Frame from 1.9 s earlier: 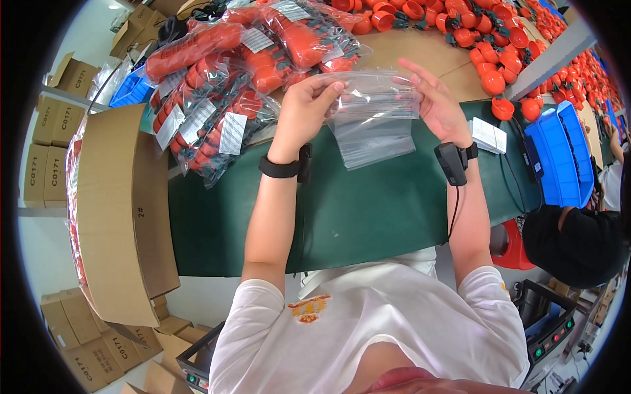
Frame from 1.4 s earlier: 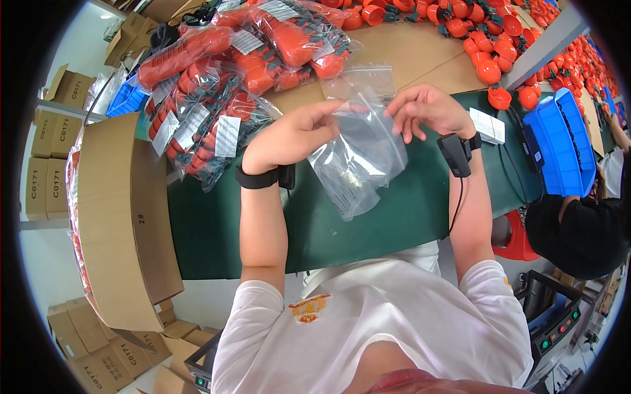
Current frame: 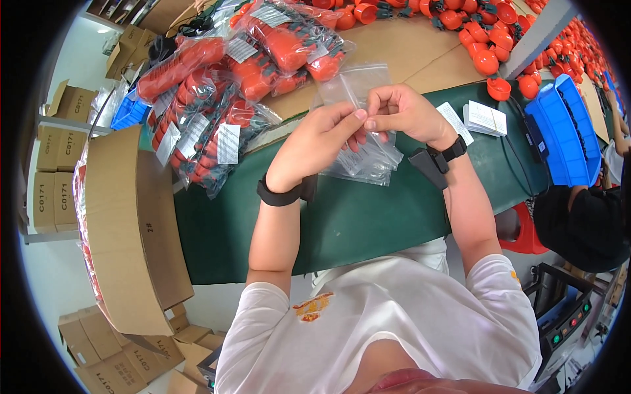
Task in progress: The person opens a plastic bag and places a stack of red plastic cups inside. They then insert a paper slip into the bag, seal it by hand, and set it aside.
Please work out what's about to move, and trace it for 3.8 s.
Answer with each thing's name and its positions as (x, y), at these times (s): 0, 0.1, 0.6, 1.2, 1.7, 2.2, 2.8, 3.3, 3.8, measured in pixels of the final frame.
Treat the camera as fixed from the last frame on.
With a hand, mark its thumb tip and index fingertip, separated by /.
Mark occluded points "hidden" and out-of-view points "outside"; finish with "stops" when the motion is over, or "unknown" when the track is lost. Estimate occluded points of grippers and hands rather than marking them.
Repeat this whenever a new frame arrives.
clear plastic zip bag: (360, 133) (359, 130) (374, 135) (354, 115) (356, 124) (354, 167) (333, 178) (331, 182) (326, 186)
red plastic cup with dark valve: hidden hidden hidden hidden hidden hidden (467, 41) (416, 63) (369, 138)
left hand: (363, 115)/(363, 129) (362, 112)/(364, 127) (360, 116)/(366, 129) (317, 100)/(314, 111) (311, 111)/(299, 115) (319, 123)/(314, 140) (308, 149)/(310, 133) (308, 158)/(309, 139) (314, 164)/(313, 139)
right hand: (366, 120)/(373, 123) (366, 118)/(372, 121) (372, 110)/(369, 128) (388, 83)/(398, 103) (400, 88)/(417, 103) (391, 155)/(377, 153) (454, 50)/(466, 33) (418, 68)/(415, 47) (387, 153)/(380, 93)

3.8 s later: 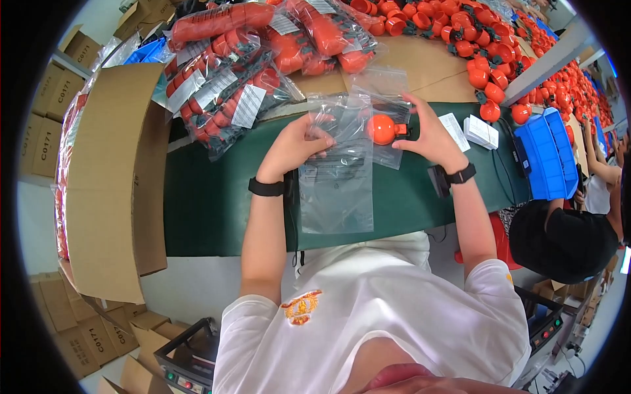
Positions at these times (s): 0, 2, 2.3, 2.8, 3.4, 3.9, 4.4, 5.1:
clear plastic zip bag: (337, 165) (347, 185) (350, 174) (354, 157) (357, 152) (351, 148) (348, 130) (344, 139)
red plastic cup with dark valve: (385, 129) (353, 144) (351, 139) (346, 129) (339, 125) (343, 127) (338, 122) (334, 128)
left hand: (331, 141)/(332, 120) (364, 154)/(350, 121) (376, 164)/(354, 114) (363, 146)/(339, 109) (359, 138)/(326, 101) (361, 141)/(339, 114) (359, 136)/(344, 114) (352, 138)/(342, 123)
right hand: (397, 146)/(403, 91) (359, 165)/(361, 144) (362, 149)/(366, 142) (357, 141)/(358, 136) (350, 135)/(356, 133) (357, 130)/(364, 122) (473, 43)/(468, 33) (496, 110)/(490, 101)

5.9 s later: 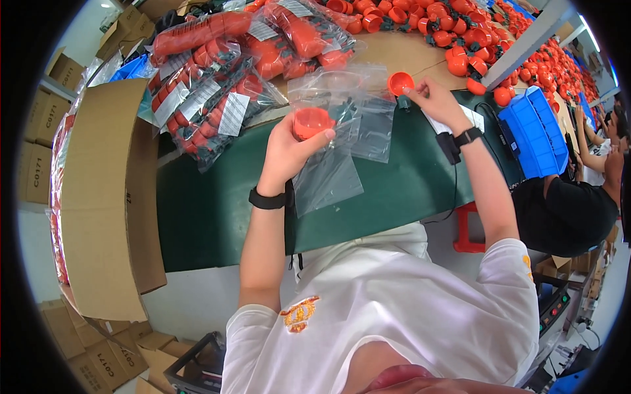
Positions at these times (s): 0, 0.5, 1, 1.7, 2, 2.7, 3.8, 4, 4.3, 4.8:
clear plastic zip bag: (327, 136) (330, 138) (350, 146) (345, 135) (342, 137) (333, 136) (329, 130) (331, 129) (333, 134) (337, 144)
red plastic cup with dark valve: (312, 124) (317, 129) (334, 144) (326, 137) (326, 139) (322, 136) (329, 145) (331, 148) (334, 151) (338, 166)
red plastic cup with dark valve: (400, 85) (401, 74) (375, 129) (341, 121) (339, 122) (330, 119) (324, 120) (327, 122) (323, 128) (325, 142)
left hand: (333, 132)/(321, 119) (333, 137)/(323, 122) (350, 167)/(344, 140) (346, 145)/(346, 128) (348, 148)/(348, 128) (346, 142)/(346, 122) (334, 130)/(336, 114) (338, 131)/(341, 117) (344, 136)/(339, 121) (352, 150)/(343, 126)
right hand: (406, 92)/(418, 94) (423, 87)/(422, 72) (413, 112)/(398, 102) (378, 99)/(371, 96) (365, 117)/(360, 125) (357, 122)/(347, 126) (349, 84)/(353, 89) (347, 91)/(355, 92) (338, 143)/(345, 134) (343, 150)/(345, 148)

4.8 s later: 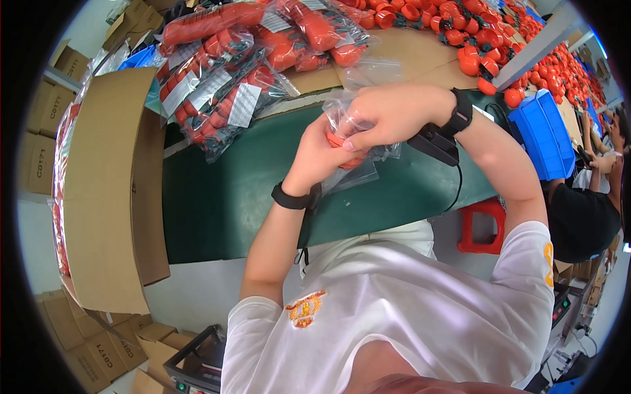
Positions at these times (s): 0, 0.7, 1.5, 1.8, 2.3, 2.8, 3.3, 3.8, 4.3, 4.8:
clear plastic zip bag: (350, 138) (334, 120) (331, 118) (333, 124) (345, 129) (342, 126) (342, 128) (336, 138) (343, 143) (342, 146)
red plastic cup with dark valve: (350, 161) (331, 141) (325, 140) (326, 143) (332, 135) (337, 149) (341, 151) (336, 159) (337, 165) (339, 164)
red plastic cup with dark valve: (337, 136) (323, 117) (317, 115) (321, 119) (334, 125) (334, 125) (337, 129) (333, 145) (337, 147) (339, 150)
red plastic cup with dark valve: (486, 86) (470, 83) (401, 79) (401, 63) (366, 114) (332, 108) (333, 116) (322, 125) (331, 120) (328, 125)
left hand: (365, 145)/(356, 121) (342, 120)/(333, 103) (335, 117)/(326, 101) (343, 129)/(328, 107) (358, 144)/(342, 111) (354, 127)/(345, 106) (358, 133)/(348, 111) (354, 132)/(340, 101) (352, 129)/(349, 112) (357, 132)/(350, 112)
right hand: (356, 145)/(357, 143) (468, 81)/(475, 80) (414, 95)/(412, 66) (426, 81)/(429, 44) (403, 103)/(393, 88) (370, 81)/(368, 80) (350, 116)/(346, 114) (341, 124)/(345, 125) (322, 96)/(362, 83) (335, 134)/(341, 130)

